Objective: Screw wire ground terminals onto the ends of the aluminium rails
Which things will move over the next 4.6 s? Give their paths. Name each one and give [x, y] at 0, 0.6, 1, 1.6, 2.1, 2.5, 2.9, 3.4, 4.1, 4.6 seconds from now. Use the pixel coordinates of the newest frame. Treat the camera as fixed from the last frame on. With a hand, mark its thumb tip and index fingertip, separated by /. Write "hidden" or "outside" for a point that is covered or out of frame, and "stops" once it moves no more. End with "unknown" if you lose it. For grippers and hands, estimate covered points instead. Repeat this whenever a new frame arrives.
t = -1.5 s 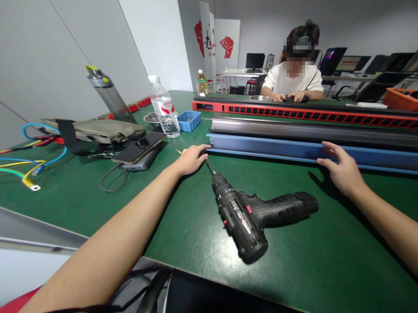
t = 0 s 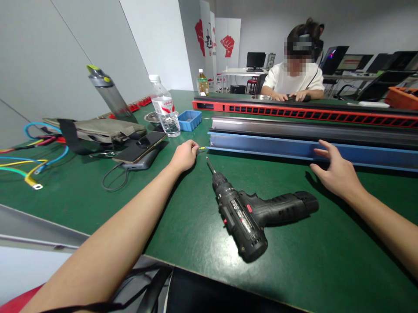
blue aluminium rail: [310, 149] [310, 149] [310, 149] [310, 149] [310, 149] [309, 149] [308, 151] [308, 159] [307, 160] [301, 162]
short yellow-green ground wire with terminal: [202, 149] [205, 147] [205, 145] [205, 146] [206, 147] [207, 148] [208, 150] [210, 153] stops
left hand: [197, 147]/[199, 150] [203, 147]/[204, 151] [203, 148]/[204, 150] [204, 149]/[203, 151] [206, 151]/[205, 152] [208, 151]/[209, 151] [208, 153]/[210, 153] [211, 155]/[210, 154] [211, 156]/[208, 157] [211, 156]/[208, 157]
right hand: [310, 164]/[316, 142] [309, 161]/[317, 141] [308, 161]/[316, 143] [308, 162]/[317, 142] [307, 163]/[316, 143] [307, 162]/[315, 141] [311, 159]/[318, 144] [332, 162]/[331, 153] [328, 161]/[329, 158] [283, 222]/[270, 194]

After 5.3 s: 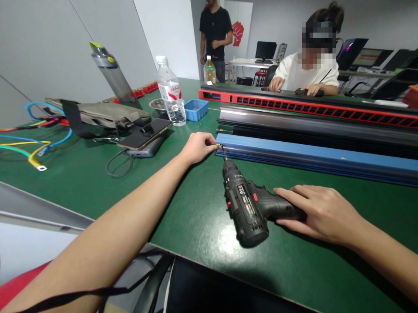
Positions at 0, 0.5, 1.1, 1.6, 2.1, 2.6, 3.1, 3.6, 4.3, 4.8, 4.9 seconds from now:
black cordless drill: [255, 204] [252, 204] [241, 219] [226, 225] [226, 225] [227, 224] stops
blue aluminium rail: [317, 158] [317, 158] [316, 161] [312, 160] [313, 160] [312, 162] [309, 162] [309, 162] [313, 161] stops
right hand: [281, 216]/[275, 193] [277, 217]/[273, 193] [256, 230]/[255, 199] [243, 239]/[246, 226] [245, 246]/[247, 228] [247, 243]/[248, 230] [248, 243]/[251, 232] [249, 243]/[251, 232] [247, 244]/[248, 230] stops

